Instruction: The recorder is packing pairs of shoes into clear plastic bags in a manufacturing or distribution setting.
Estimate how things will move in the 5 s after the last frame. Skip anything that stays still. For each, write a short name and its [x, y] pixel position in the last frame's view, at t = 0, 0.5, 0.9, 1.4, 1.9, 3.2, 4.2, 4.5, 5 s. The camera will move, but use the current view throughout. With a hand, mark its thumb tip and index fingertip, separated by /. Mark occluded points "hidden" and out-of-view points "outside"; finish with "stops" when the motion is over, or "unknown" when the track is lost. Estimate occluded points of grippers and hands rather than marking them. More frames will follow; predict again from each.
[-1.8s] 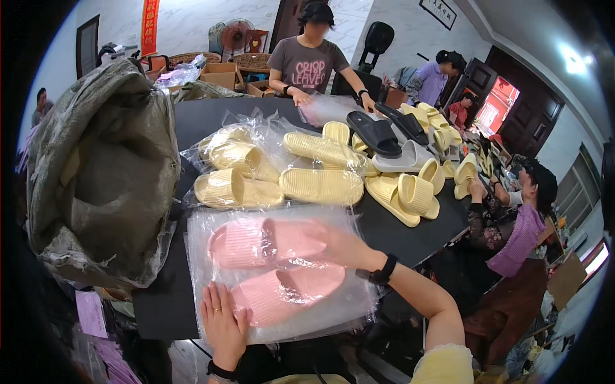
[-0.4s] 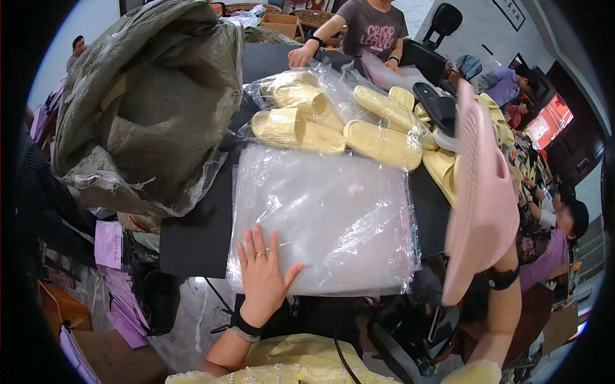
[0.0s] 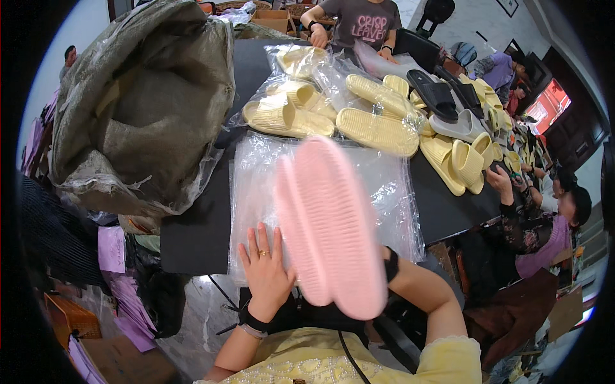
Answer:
pair of pink slippers: [329, 228] [414, 210] [350, 224] [348, 224] [343, 226] [335, 236] [317, 180] [396, 181] [446, 157]
left hand: [293, 259]/[276, 233] [304, 261]/[277, 231] [295, 271]/[276, 241] [271, 157]/[267, 154] [262, 176]/[256, 173] [279, 273]/[265, 241] [293, 246]/[264, 219] unknown
right hand: [370, 207]/[368, 197] [411, 224]/[411, 208] [362, 230]/[352, 215] [361, 231]/[354, 219] [358, 234]/[350, 220] [346, 241]/[323, 221] [330, 180]/[327, 174] [405, 186]/[404, 179] [418, 148]/[418, 129]

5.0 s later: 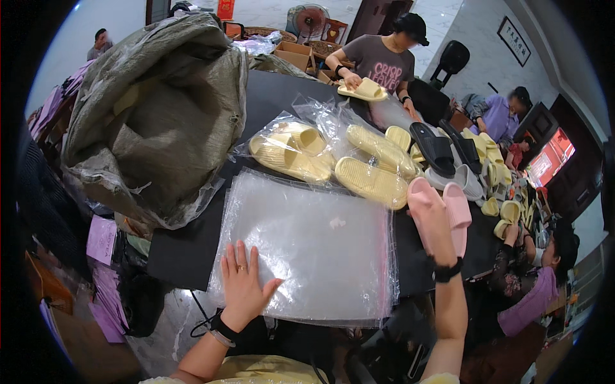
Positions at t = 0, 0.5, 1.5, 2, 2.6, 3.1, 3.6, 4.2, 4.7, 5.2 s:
large olive woven sack: [156, 120] [156, 120] [183, 108] [180, 117] [182, 125] [171, 121] [168, 127] [200, 117] [205, 114] [198, 117]
bagged yellow slippers bundle: hidden hidden hidden hidden hidden hidden [179, 102] [271, 28] [349, 113] [347, 105]
left hand: [279, 281]/[252, 249] [287, 279]/[261, 249] [244, 135]/[250, 117] [235, 111]/[225, 109] [183, 129]/[163, 119] [178, 132]/[160, 109] [174, 108]/[163, 88] [257, 8]/outside [333, 134]/[353, 126] [254, 111]/[250, 96]
right hand: [412, 202]/[416, 183] [283, 207]/[267, 203] [288, 208]/[276, 207] [287, 208]/[274, 208] [293, 209]/[281, 209] [280, 210]/[267, 209] [277, 210]/[265, 209] [280, 209]/[268, 208] stops

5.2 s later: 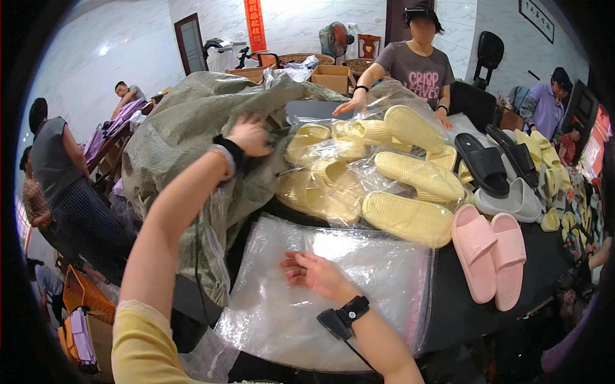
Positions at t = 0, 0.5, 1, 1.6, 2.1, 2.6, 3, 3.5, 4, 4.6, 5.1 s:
large olive woven sack: [204, 168] [204, 171] [201, 159] [211, 165] [194, 158] [202, 144] [202, 144] [190, 167] [200, 180] stops
pair of black slippers: hidden hidden hidden hidden hidden [362, 89] [401, 136] stops
clear plastic bag: hidden hidden hidden hidden hidden [360, 89] [395, 133] stops
left hand: [267, 152]/[263, 136] [197, 149]/[196, 150] [201, 106]/[197, 93] [213, 119]/[207, 105] [191, 118]/[195, 96] [313, 61]/[316, 58] [359, 173]/[352, 167] [201, 175]/[202, 155] [289, 341]/[286, 313] [241, 303]/[224, 281] [250, 319]/[241, 289]
right hand: [299, 256]/[287, 256] [303, 258]/[292, 256] [307, 267]/[295, 266] [308, 271]/[296, 269] [303, 267]/[290, 266] [301, 259]/[289, 258] [291, 258]/[280, 258] [291, 253]/[280, 254] [357, 256]/[342, 248] [395, 293]/[421, 273] [475, 269]/[500, 258]

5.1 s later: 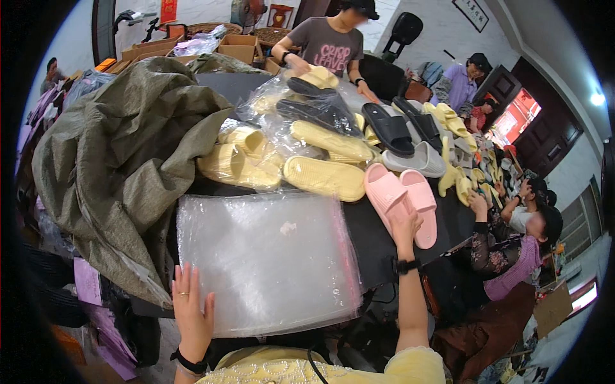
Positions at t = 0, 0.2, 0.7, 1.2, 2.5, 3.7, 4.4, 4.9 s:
pair of pink slippers: [402, 202] [399, 201] [398, 198] [442, 213] [435, 224] stops
pair of black slippers: [317, 108] [317, 108] [317, 108] [317, 108] [290, 181] [257, 251] [253, 264] [255, 269]
clear plastic bag: [309, 106] [309, 106] [309, 106] [309, 106] [292, 176] [263, 248] [261, 250] [263, 261]
left hand: [211, 298]/[194, 269] [235, 294]/[217, 268] [235, 293]/[218, 268] [230, 294]/[214, 268] [236, 295]/[219, 271] [190, 276]/[206, 267] [190, 296]/[189, 280] [223, 298]/[197, 273]
right hand: [391, 217]/[412, 207] [398, 199]/[424, 204] [392, 197]/[404, 199] [445, 216]/[450, 215] [305, 216]/[294, 188] [330, 274]/[326, 236] [356, 194]/[344, 193] [332, 257]/[321, 249]

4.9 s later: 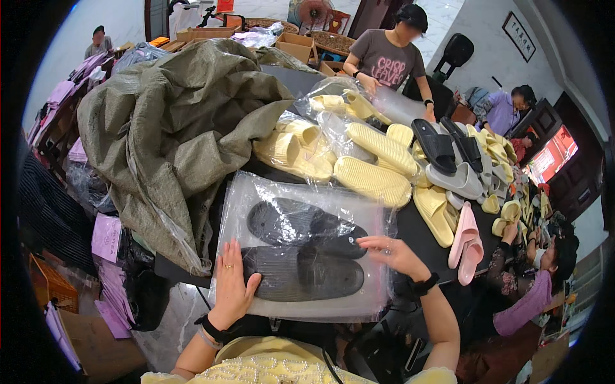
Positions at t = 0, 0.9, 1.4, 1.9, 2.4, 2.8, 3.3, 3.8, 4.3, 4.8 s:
pair of black slippers: [303, 250] [344, 243] [423, 230] [330, 246] [448, 199] [425, 202] stops
bagged pair of yellow slippers: [377, 165] [377, 165] [377, 165] [377, 165] [377, 165] [377, 165] [388, 149] [349, 103] [256, 250] [264, 257]
left hand: [258, 274]/[238, 245] [280, 284]/[248, 246] [275, 285]/[248, 247] [269, 280]/[249, 249] [269, 281]/[248, 248] [271, 281]/[248, 250] [275, 284]/[251, 252] [272, 281]/[250, 250] [244, 294]/[231, 271] [211, 275]/[207, 256]
right hand: [372, 255]/[363, 246] [357, 248]/[358, 241] [439, 245]/[451, 229] [333, 248]/[339, 240] [467, 201]/[469, 190] [358, 179]/[378, 143] [372, 147]/[371, 151] [482, 108]/[462, 90] [388, 269]/[386, 261] [338, 211]/[337, 214]

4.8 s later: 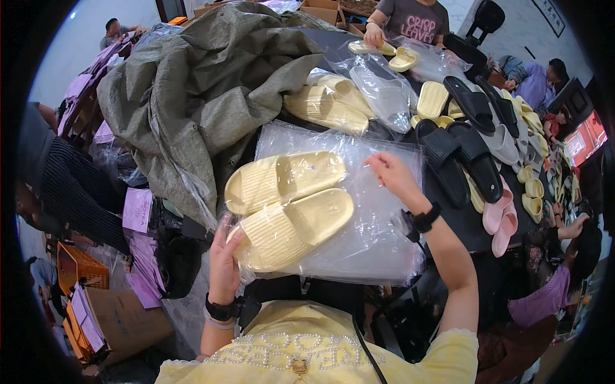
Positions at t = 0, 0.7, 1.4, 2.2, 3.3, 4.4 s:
bagged pair of yellow slippers: [288, 207] [326, 205] [323, 201] [328, 194] [312, 188] [318, 188]
left hand: [235, 232]/[233, 214] [250, 237]/[244, 219] [248, 244]/[244, 248] [288, 227]/[270, 195] [246, 224]/[231, 207] [282, 225]/[261, 194]
right hand: [368, 163]/[368, 168] [426, 222]/[415, 221] [425, 127]/[384, 135] [380, 195]/[384, 168] [310, 191]/[310, 179] [320, 189]/[320, 180]

